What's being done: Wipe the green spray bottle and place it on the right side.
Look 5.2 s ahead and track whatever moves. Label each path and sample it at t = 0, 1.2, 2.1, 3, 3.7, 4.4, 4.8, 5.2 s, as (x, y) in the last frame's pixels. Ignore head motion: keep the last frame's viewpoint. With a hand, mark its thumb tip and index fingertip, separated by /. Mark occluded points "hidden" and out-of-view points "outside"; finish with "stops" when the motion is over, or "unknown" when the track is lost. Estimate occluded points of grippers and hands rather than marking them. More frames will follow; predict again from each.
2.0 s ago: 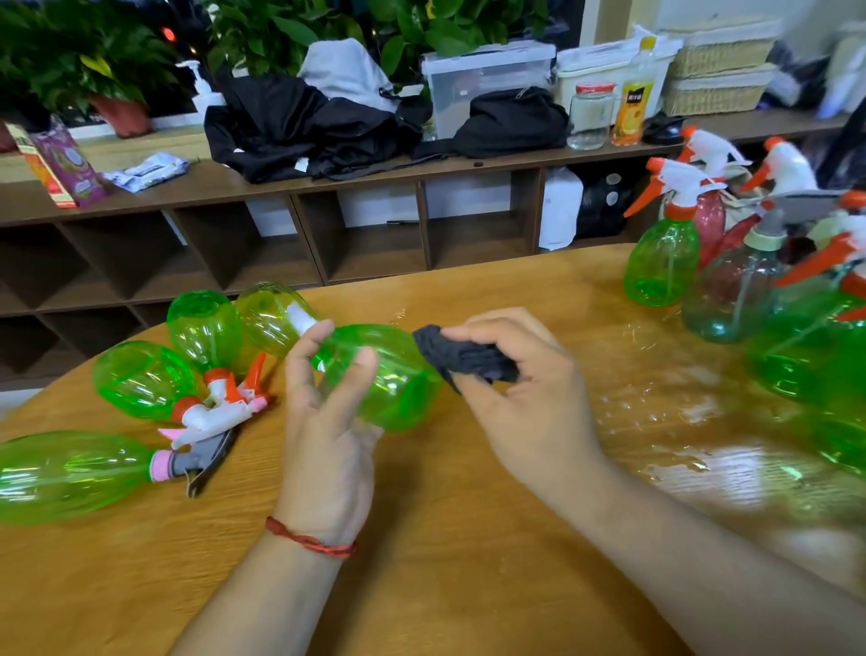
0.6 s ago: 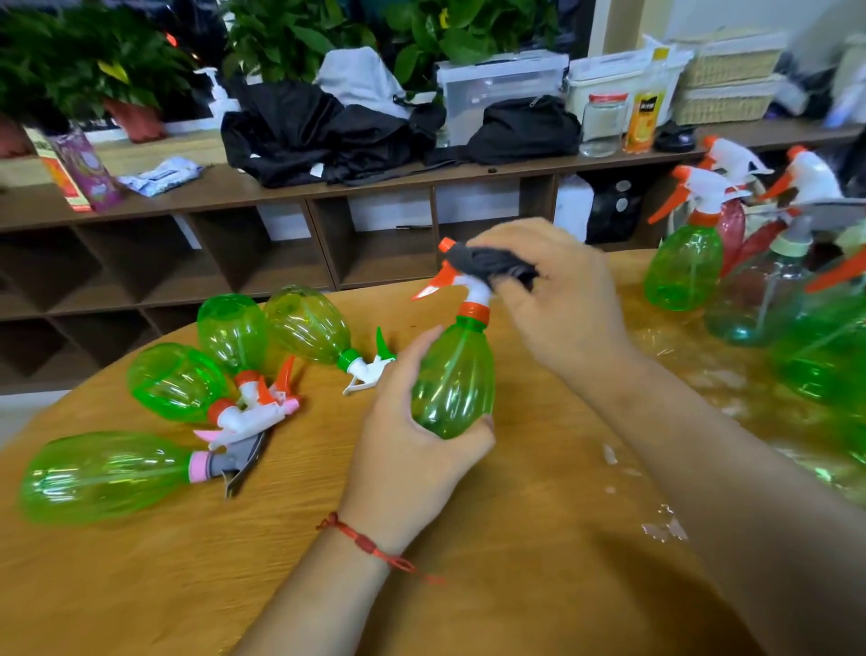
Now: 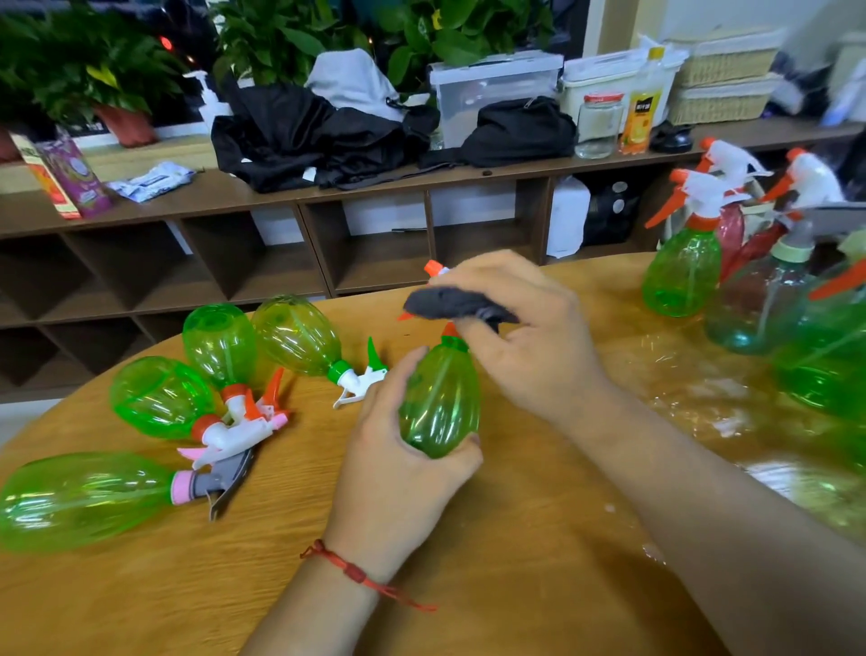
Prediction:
green spray bottle with orange trigger: (442, 390) (441, 385) (441, 378) (424, 373) (438, 380) (397, 365) (406, 378) (437, 379)
dark gray cloth: (457, 306) (467, 299) (501, 254) (508, 281) (500, 279) (460, 309) (440, 326) (497, 255)
left hand: (479, 444)/(438, 349) (480, 441)/(438, 344) (478, 433)/(427, 331) (469, 429)/(416, 326) (480, 432)/(424, 330) (395, 384)/(376, 339) (399, 372)/(386, 332) (480, 422)/(425, 324)
right hand: (469, 313)/(443, 276) (490, 308)/(446, 283) (502, 271)/(484, 233) (525, 279)/(494, 258) (474, 288)/(493, 251) (438, 295)/(454, 281) (421, 354)/(414, 315) (478, 272)/(484, 234)

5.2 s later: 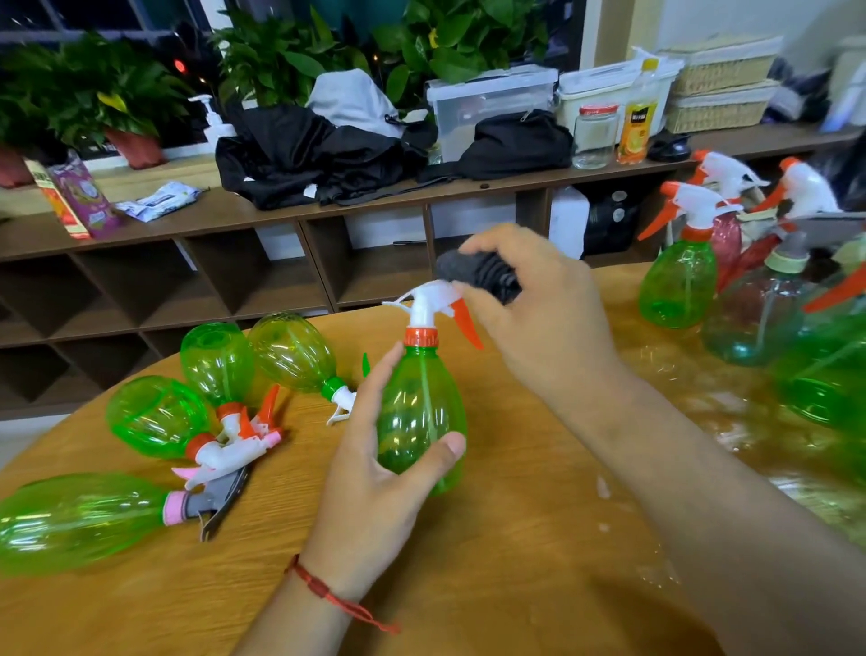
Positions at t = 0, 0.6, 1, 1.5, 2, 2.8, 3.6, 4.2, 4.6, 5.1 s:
green spray bottle with orange trigger: (421, 399) (401, 394) (412, 402) (403, 398) (387, 390) (385, 388) (409, 397) (403, 392) (388, 387) (588, 481)
dark gray cloth: (480, 273) (443, 292) (434, 317) (457, 299) (460, 301) (483, 282) (430, 336) (440, 317) (501, 312) (745, 422)
left hand: (464, 442)/(408, 344) (447, 436)/(399, 344) (454, 436)/(402, 342) (438, 436)/(392, 343) (426, 421)/(365, 330) (401, 428)/(361, 330) (450, 436)/(397, 339) (448, 433)/(388, 339) (431, 427)/(365, 333) (623, 555)/(583, 376)
right hand: (462, 290)/(466, 253) (429, 303)/(428, 266) (435, 329)/(413, 296) (469, 315)/(437, 285) (464, 309)/(440, 276) (470, 291)/(465, 257) (442, 333)/(409, 301) (467, 320)/(429, 295) (495, 322)/(476, 278) (713, 406)/(706, 396)

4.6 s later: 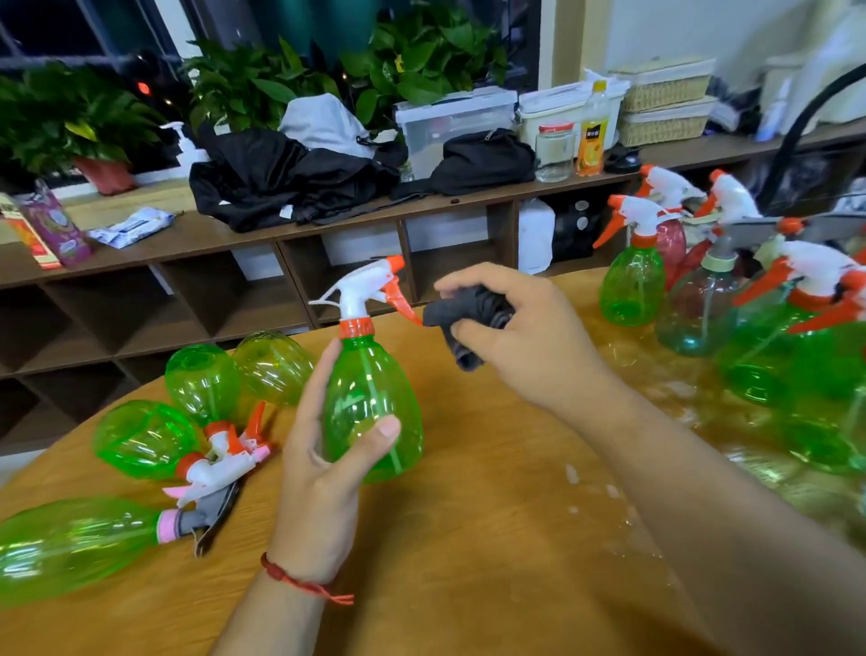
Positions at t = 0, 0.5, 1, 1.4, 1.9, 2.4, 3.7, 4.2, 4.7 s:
green spray bottle with orange trigger: (369, 392) (529, 449) (673, 392) (559, 288) (577, 263) stops
yellow-green spray bottle with green trigger: (276, 369) (276, 369) (276, 369) (276, 369) (276, 369) (276, 369) (347, 386) (437, 410) (469, 467)
dark gray cloth: (468, 319) (671, 400) outside (710, 298) (677, 273) (623, 294) (473, 415) (508, 371) (551, 427)
left hand: (411, 426)/(347, 345) (576, 518)/(537, 370) (732, 461)/(684, 332) (588, 314)/(546, 264) (597, 284)/(572, 248) (539, 310)/(516, 261) (355, 431)/(345, 352) (433, 408)/(435, 371) (442, 437)/(453, 430)
right hand: (464, 328)/(444, 290) (645, 388)/(639, 380) (845, 362)/(865, 331) (684, 292)/(689, 266) (653, 272)/(659, 248) (601, 290)/(603, 255) (473, 419)/(461, 379) (502, 386)/(504, 325) (489, 382)/(492, 382)

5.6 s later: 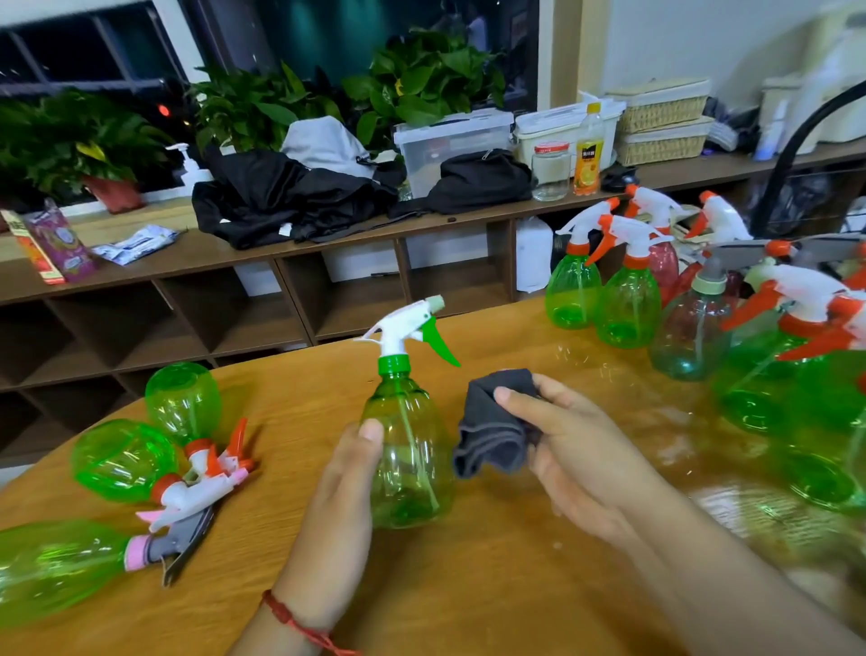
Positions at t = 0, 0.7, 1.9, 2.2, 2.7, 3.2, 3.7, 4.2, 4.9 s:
yellow-green spray bottle with green trigger: (405, 444) (428, 455) (413, 452) (376, 422) (412, 450) (405, 444) (375, 435) (389, 435) (359, 432)
dark gray cloth: (495, 423) (479, 389) (436, 416) (408, 476) (437, 413) (432, 432) (401, 504) (405, 502) (392, 513)
left hand: (365, 414)/(396, 398) (454, 457)/(416, 397) (390, 445)/(385, 395) (352, 418)/(355, 390) (402, 438)/(390, 387) (361, 419)/(376, 379) (327, 418)/(346, 384) (354, 426)/(369, 389) (318, 412)/(332, 379)
right hand: (496, 393)/(489, 378) (498, 407)/(459, 382) (448, 437)/(415, 396) (435, 479)/(391, 460) (463, 425)/(424, 392) (456, 445)/(416, 413) (434, 506)/(378, 503) (440, 496)/(386, 499) (433, 494)/(372, 491)

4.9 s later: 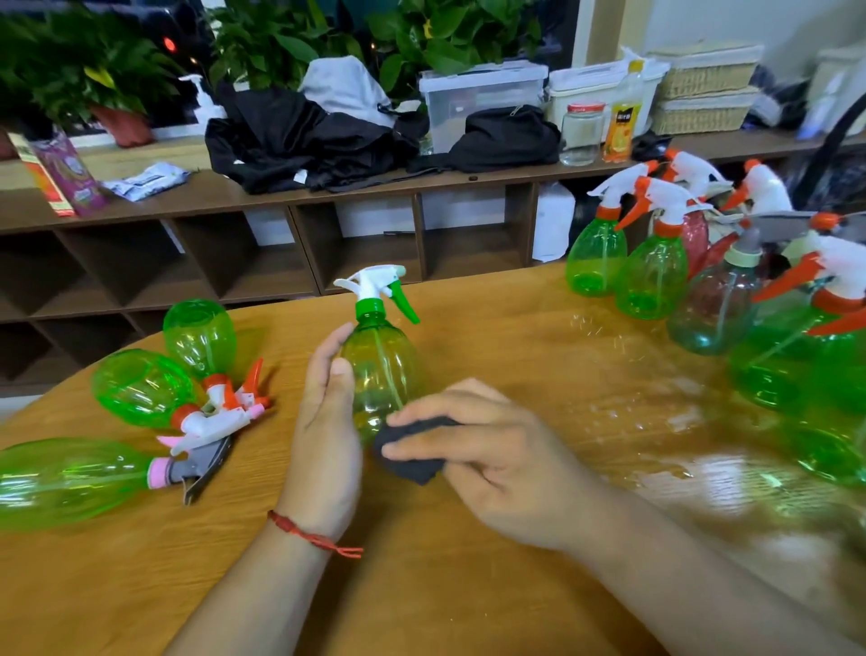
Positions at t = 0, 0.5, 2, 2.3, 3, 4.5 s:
yellow-green spray bottle with green trigger: (379, 375) (426, 391) (441, 394) (444, 393) (443, 399) (406, 378)
dark gray cloth: (413, 449) (463, 374) (462, 333) (468, 336) (460, 345) (417, 404)
left hand: (344, 349)/(357, 319) (390, 361)/(401, 327) (394, 360)/(412, 330) (426, 366)/(420, 327) (404, 370)/(420, 337) (368, 365)/(385, 333)
right hand: (453, 436)/(395, 427) (478, 355)/(476, 333) (486, 339)/(456, 308) (491, 341)/(463, 308) (491, 351)/(460, 318) (460, 401)/(421, 389)

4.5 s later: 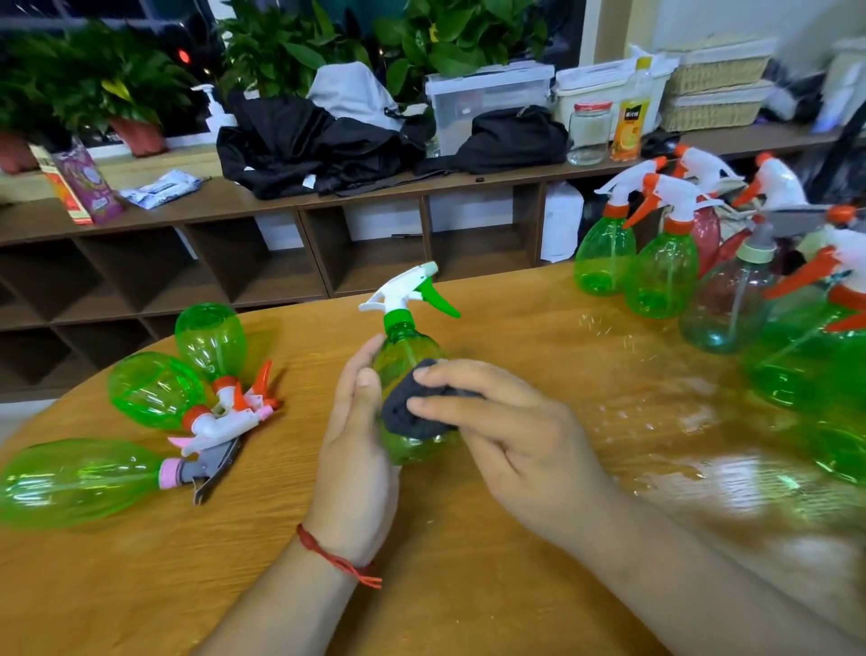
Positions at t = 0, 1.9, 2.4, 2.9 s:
yellow-green spray bottle with green trigger: (410, 379) hidden hidden (452, 395)
dark gray cloth: (421, 404) (443, 344) (455, 343) (467, 343)
right hand: (464, 401)/(425, 389) (471, 358)/(444, 327) unknown

